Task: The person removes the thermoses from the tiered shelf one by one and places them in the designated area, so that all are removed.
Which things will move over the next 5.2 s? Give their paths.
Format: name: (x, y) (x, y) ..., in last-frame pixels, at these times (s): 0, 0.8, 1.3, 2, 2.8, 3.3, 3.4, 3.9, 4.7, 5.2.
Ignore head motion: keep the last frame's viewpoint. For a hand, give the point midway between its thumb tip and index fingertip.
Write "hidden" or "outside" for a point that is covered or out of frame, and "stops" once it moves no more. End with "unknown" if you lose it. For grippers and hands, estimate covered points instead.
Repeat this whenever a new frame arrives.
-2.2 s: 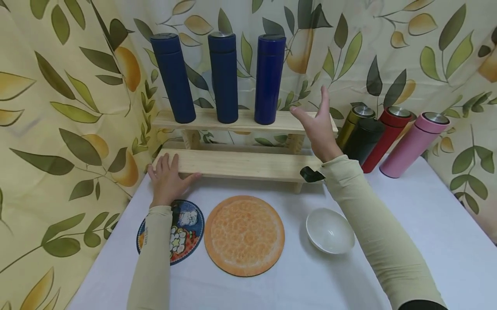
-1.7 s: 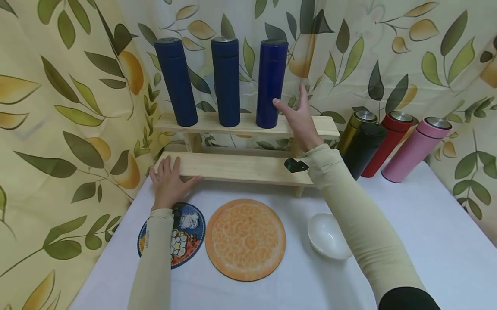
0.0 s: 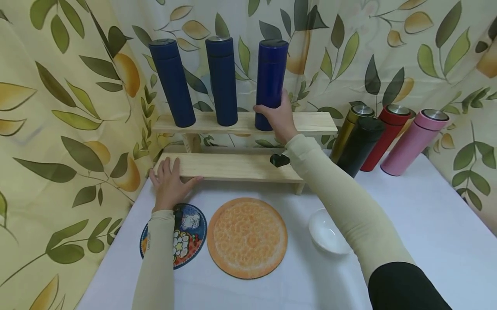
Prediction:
glossy royal blue thermos: (270, 84) (297, 93) (311, 107) (345, 125) (390, 142) (412, 148) (413, 150) (410, 155) (395, 157) (393, 155)
right hand: (272, 96) (295, 105) (309, 117) (341, 134) (376, 147) (399, 152) (402, 153) (402, 159) (390, 160) (386, 160)

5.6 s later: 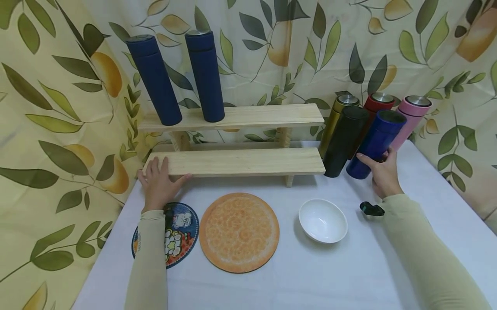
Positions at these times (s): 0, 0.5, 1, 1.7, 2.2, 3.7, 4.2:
right hand: (379, 146) (410, 128) (402, 106) (333, 98) (298, 95) (221, 88) (214, 90)

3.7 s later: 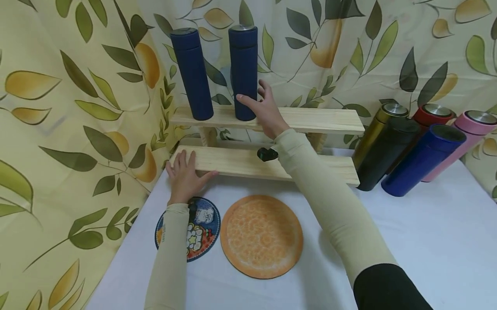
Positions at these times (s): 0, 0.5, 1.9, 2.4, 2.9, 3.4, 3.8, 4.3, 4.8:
navy thermos with silver top: (245, 72) (244, 73) (267, 90) (288, 102) (324, 117) (361, 134) (387, 147) (424, 165) (470, 178)
right hand: (258, 87) (250, 88) (271, 109) (288, 121) (320, 134) (352, 149) (374, 160) (405, 173) (444, 183)

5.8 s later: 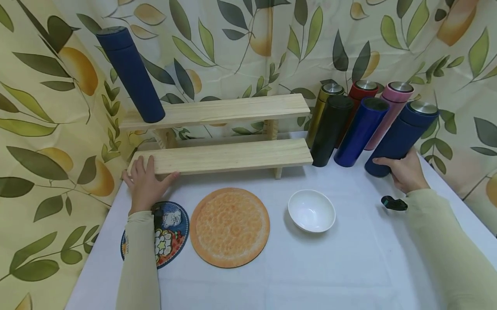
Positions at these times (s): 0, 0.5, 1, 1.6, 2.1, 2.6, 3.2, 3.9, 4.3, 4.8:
right hand: (391, 147) (387, 143) (387, 146) (419, 128) (438, 116) (422, 104) (350, 103) (268, 98) (227, 96) (190, 93)

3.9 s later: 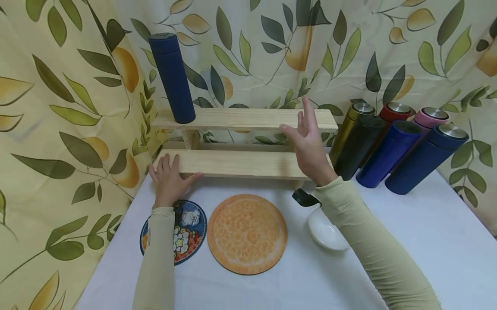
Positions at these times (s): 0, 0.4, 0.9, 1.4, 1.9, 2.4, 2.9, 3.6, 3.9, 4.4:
navy thermos with dark top: (172, 78) (172, 78) (172, 78) (172, 78) (173, 79) (180, 86) (200, 91) (257, 104) (286, 113) (326, 128)
right hand: (302, 110) (261, 105) (225, 98) (199, 88) (183, 81) (188, 86) (205, 92) (260, 106) (287, 116) (327, 128)

